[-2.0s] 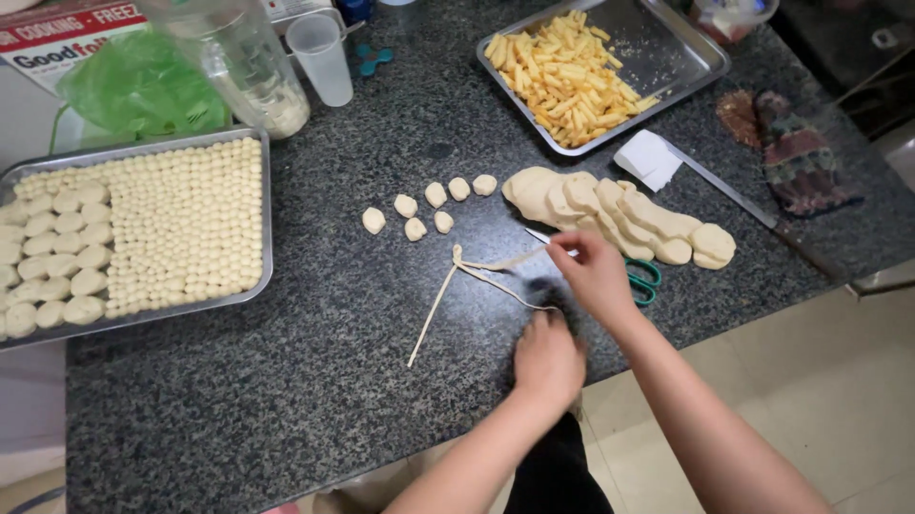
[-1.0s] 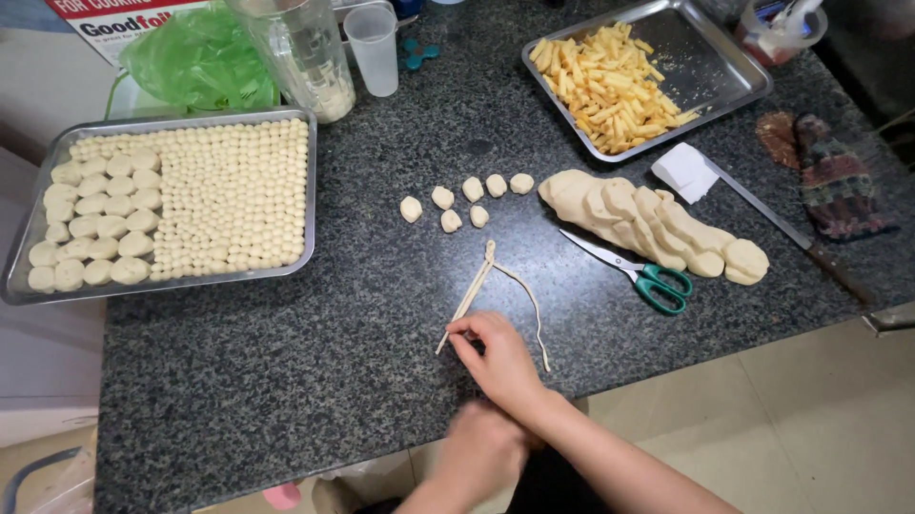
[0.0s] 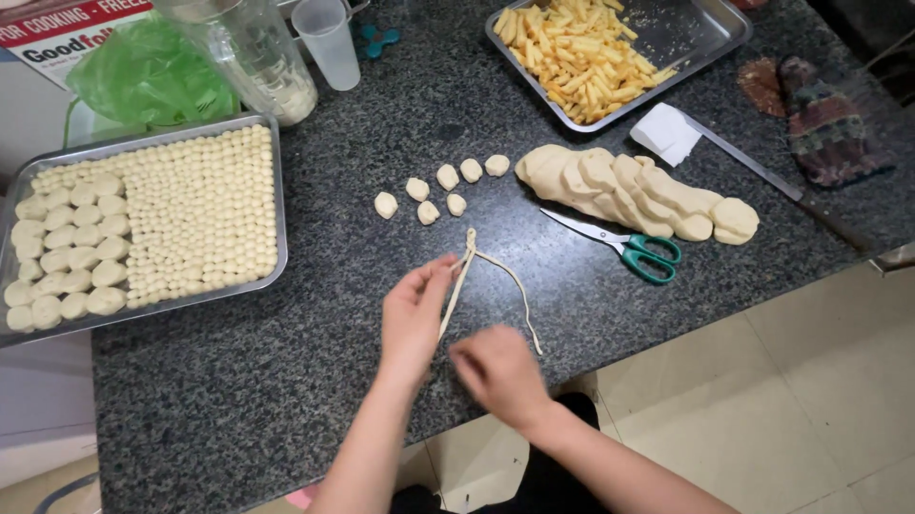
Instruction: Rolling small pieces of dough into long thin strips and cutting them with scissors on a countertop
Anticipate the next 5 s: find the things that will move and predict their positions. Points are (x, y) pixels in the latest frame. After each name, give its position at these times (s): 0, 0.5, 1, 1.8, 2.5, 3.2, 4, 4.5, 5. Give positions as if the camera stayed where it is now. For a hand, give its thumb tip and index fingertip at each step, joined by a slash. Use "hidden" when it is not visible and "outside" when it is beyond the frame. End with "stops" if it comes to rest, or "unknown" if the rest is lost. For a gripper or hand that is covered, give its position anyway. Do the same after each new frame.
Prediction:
braid of thin dough strips: (470, 260) (475, 258) (475, 260) (462, 271) (454, 275) (457, 274) (478, 273) (482, 271) (479, 262)
left hand: (445, 272)/(455, 261) (529, 286)/(533, 291) (558, 313)/(549, 316) (581, 329)/(582, 318) (406, 386)/(403, 374) (420, 285)/(428, 286) (514, 320)/(511, 321) (534, 328)/(527, 331) (550, 331)/(548, 323)
right hand: (453, 356)/(452, 356) (552, 343)/(550, 346) (552, 200)/(561, 185) (395, 379)/(401, 372) (433, 378)/(424, 371) (396, 371)/(390, 366) (476, 400)/(477, 397) (554, 282)/(560, 282) (468, 279)/(467, 276)

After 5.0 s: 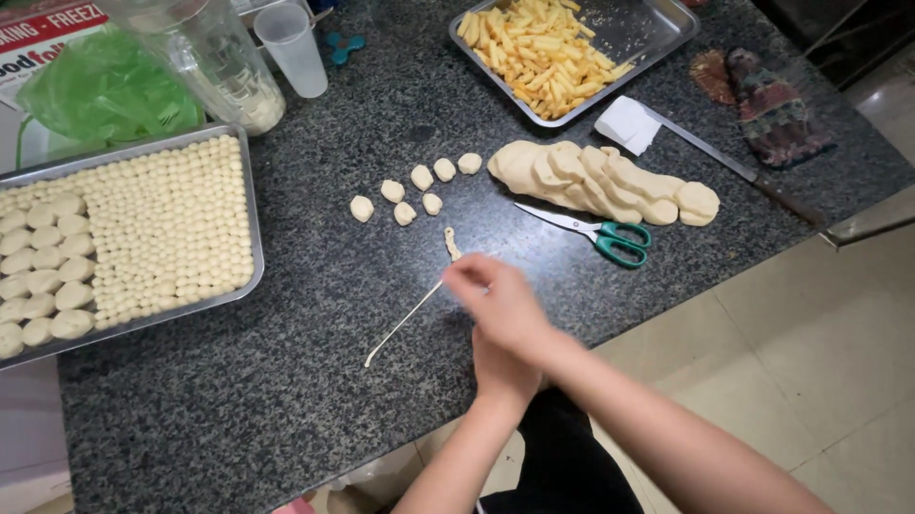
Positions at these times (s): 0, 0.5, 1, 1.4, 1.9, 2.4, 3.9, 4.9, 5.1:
braid of thin dough strips: (455, 256) (450, 268) stops
left hand: (529, 320)/(526, 312) (543, 341)/(535, 314) (533, 363)/(539, 359) (409, 340)/(396, 332) (372, 301)/(378, 312) (508, 304)/(510, 310) (559, 366)/(558, 333) (421, 337)/(409, 341) (417, 322)/(412, 330)
right hand: (444, 272)/(444, 270) (403, 360)/(411, 347) (401, 401)/(409, 385) (507, 314)/(515, 296) (542, 297)/(547, 297) (551, 283)/(550, 286) (438, 388)/(423, 355) (529, 313)/(536, 313) (528, 316)/(537, 316)

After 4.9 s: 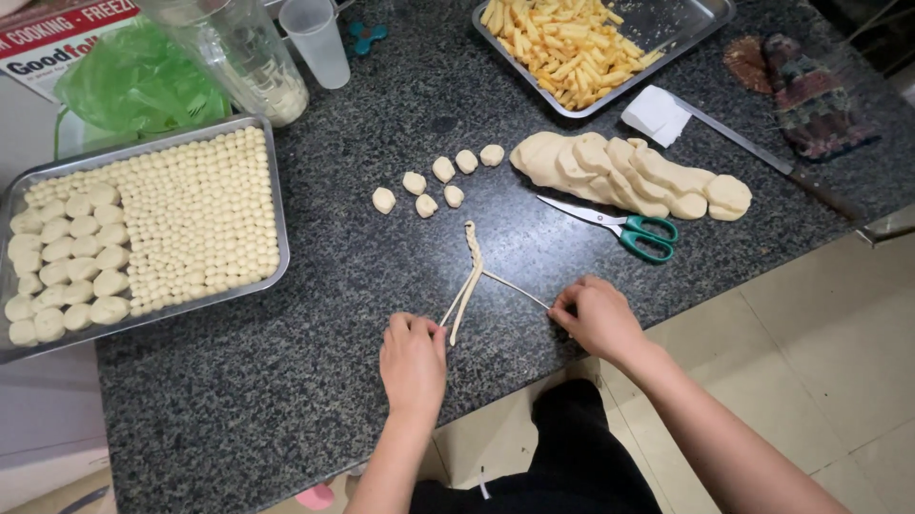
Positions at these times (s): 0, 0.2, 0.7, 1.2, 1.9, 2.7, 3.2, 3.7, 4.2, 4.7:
left hand: (443, 334)/(431, 337) (439, 319)/(434, 327) (520, 295)/(517, 298) (548, 320)/(534, 313) (578, 364)/(554, 318) (459, 330)/(445, 333) (450, 311)/(451, 312) (524, 308)/(510, 297) (552, 334)/(548, 326) (585, 381)/(583, 378)
right hand: (553, 313)/(559, 313) (551, 316)/(560, 315) (566, 303)/(570, 298) (526, 270)/(513, 244) (445, 366)/(452, 358) (460, 391)/(460, 386) (497, 378)/(478, 382) (538, 313)/(542, 313) (509, 279)/(505, 279) (487, 348)/(484, 334)

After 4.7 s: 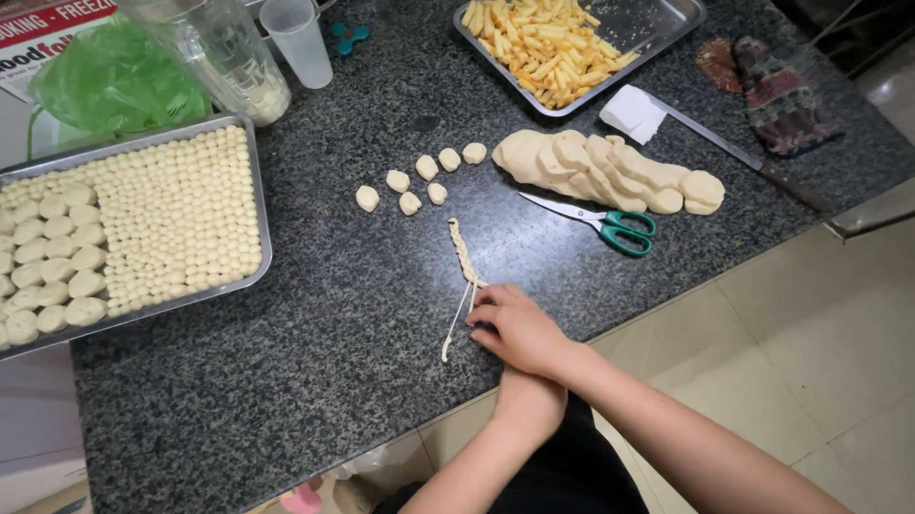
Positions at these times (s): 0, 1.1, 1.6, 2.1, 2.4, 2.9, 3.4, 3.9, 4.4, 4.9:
left hand: (571, 367)/(569, 365) (455, 331)/(463, 327) (508, 334)/(506, 333) (516, 343)/(509, 343) (521, 339)/(514, 335) (516, 378)/(518, 334) (467, 320)/(462, 318) (487, 309)/(489, 308) (498, 325)/(498, 321) (505, 324)/(500, 316)
right hand: (475, 337)/(472, 323) (448, 396)/(441, 342) (503, 402)/(483, 406) (516, 301)/(520, 301) (496, 285)/(495, 280) (483, 317)/(479, 313) (483, 335)/(474, 318) (477, 358)/(474, 319) (500, 348)/(518, 321) (543, 276)/(539, 283)

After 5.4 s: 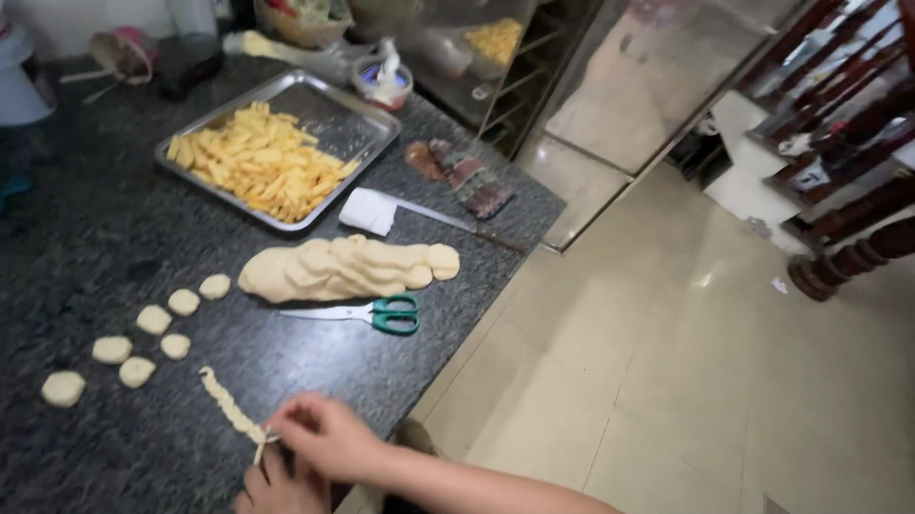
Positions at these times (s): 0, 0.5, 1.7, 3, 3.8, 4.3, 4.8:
left hand: (306, 447)/(287, 427) (321, 491)/(292, 449) (274, 473)/(281, 458) outside/(249, 499) (276, 481)/(283, 471) (288, 508)/(293, 477) outside/(311, 513)
right hand: (273, 423)/(266, 430) (274, 451)/(272, 450) outside (272, 479)/(267, 473) (312, 507)/(293, 502) (291, 447)/(300, 445) (272, 480)/(277, 475)

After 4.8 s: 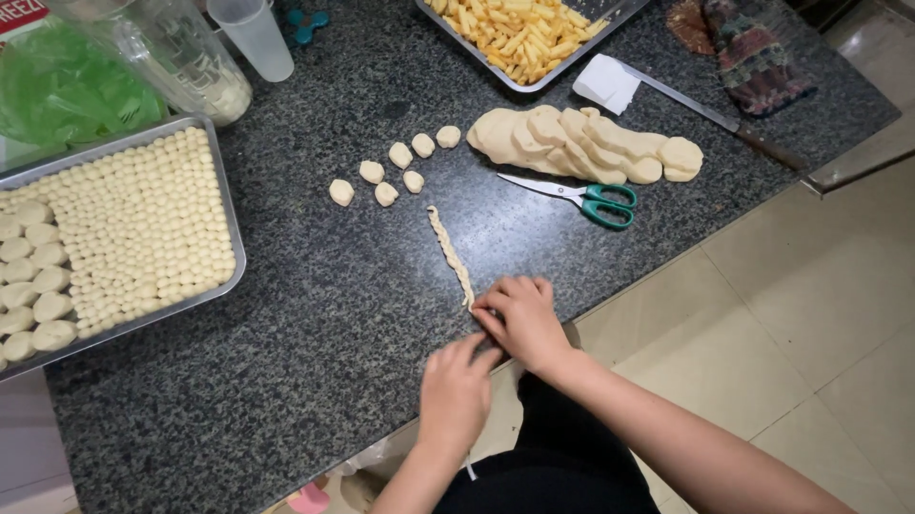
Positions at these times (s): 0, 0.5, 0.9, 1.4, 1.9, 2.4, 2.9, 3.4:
green-handled scissors: (578, 196) (578, 196) (578, 196) (572, 203) (553, 283) (570, 301) (551, 304) (548, 248)
left hand: (487, 372)/(499, 351) (464, 300)/(460, 307) (475, 327)/(476, 312) (476, 348)/(479, 320) (492, 325)/(475, 327) (474, 319)/(465, 322) (470, 321)/(469, 323) (377, 340)/(378, 321)
right hand: (473, 313)/(476, 311) (487, 332)/(474, 317) (538, 273)/(526, 269) (597, 229)/(592, 201) (588, 302)/(560, 272) (603, 312)/(580, 302) (579, 312)/(555, 302) (573, 256)/(555, 240)

